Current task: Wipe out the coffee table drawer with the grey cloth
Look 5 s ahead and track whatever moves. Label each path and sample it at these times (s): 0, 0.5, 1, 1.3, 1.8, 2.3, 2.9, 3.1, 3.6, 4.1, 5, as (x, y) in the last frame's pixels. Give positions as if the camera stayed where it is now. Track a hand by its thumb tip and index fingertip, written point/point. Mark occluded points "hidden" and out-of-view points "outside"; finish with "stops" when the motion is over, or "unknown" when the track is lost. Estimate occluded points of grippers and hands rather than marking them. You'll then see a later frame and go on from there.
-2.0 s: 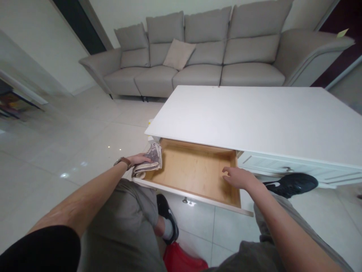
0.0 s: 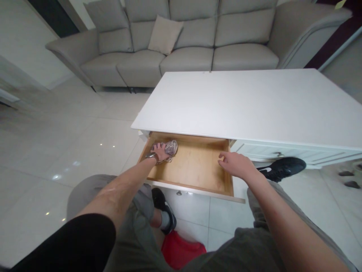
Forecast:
grey patterned cloth: (169, 150) (212, 164) (202, 172) (193, 180) (225, 183) (228, 169) (172, 157) (156, 151) (191, 162) (214, 167) (136, 143)
white-fronted wooden drawer: (189, 165) (189, 165) (189, 165) (189, 165) (182, 159) (184, 153) stops
left hand: (167, 156)/(163, 145) (221, 174)/(222, 164) unknown
right hand: (220, 160)/(219, 158) (220, 158)/(220, 157) (215, 167)/(216, 161) (219, 188)/(213, 178) (237, 174)/(228, 168) (236, 162)/(230, 160) (215, 168)/(213, 159) (217, 174)/(213, 165) (224, 174)/(219, 169) (227, 174)/(224, 168) (225, 173)/(214, 170)

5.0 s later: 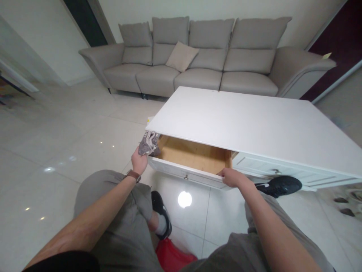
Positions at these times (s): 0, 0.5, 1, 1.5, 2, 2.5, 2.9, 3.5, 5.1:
grey patterned cloth: (148, 144) (143, 147) (138, 151) (186, 164) (207, 171) (173, 162) (221, 178) (235, 179) (222, 175)
right hand: (226, 181)/(216, 178) (227, 182)/(218, 180) (225, 183)/(216, 178) (226, 182)/(218, 174) (226, 181)/(223, 171) (226, 173)/(224, 167) (224, 170)/(218, 164) (219, 183)/(213, 169) (206, 177)/(204, 168)

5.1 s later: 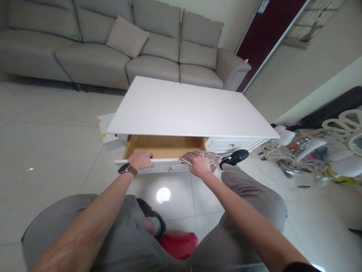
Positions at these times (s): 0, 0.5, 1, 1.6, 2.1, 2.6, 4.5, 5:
grey patterned cloth: (204, 159) (192, 159) (207, 170) (205, 158) (178, 156) (176, 159) hidden (169, 160)
left hand: (153, 165)/(152, 162) (153, 165)/(152, 161) (153, 165)/(152, 162) (153, 164)/(152, 161) (162, 150)/(167, 144) (187, 167)/(187, 154) unknown
right hand: (191, 164)/(187, 157) (179, 167)/(174, 158) (209, 161)/(210, 162) (191, 163)/(186, 155) (162, 166)/(158, 161) (201, 160)/(200, 160) (188, 162)/(185, 157) (188, 150)/(189, 149)

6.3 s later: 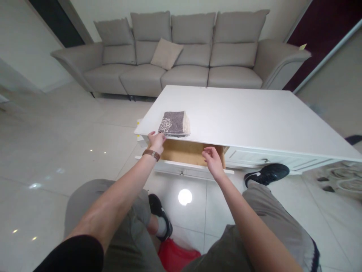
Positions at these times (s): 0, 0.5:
left hand: (166, 135)/(157, 130) (158, 163)/(153, 137)
right hand: (203, 152)/(204, 150) (209, 168)/(210, 146)

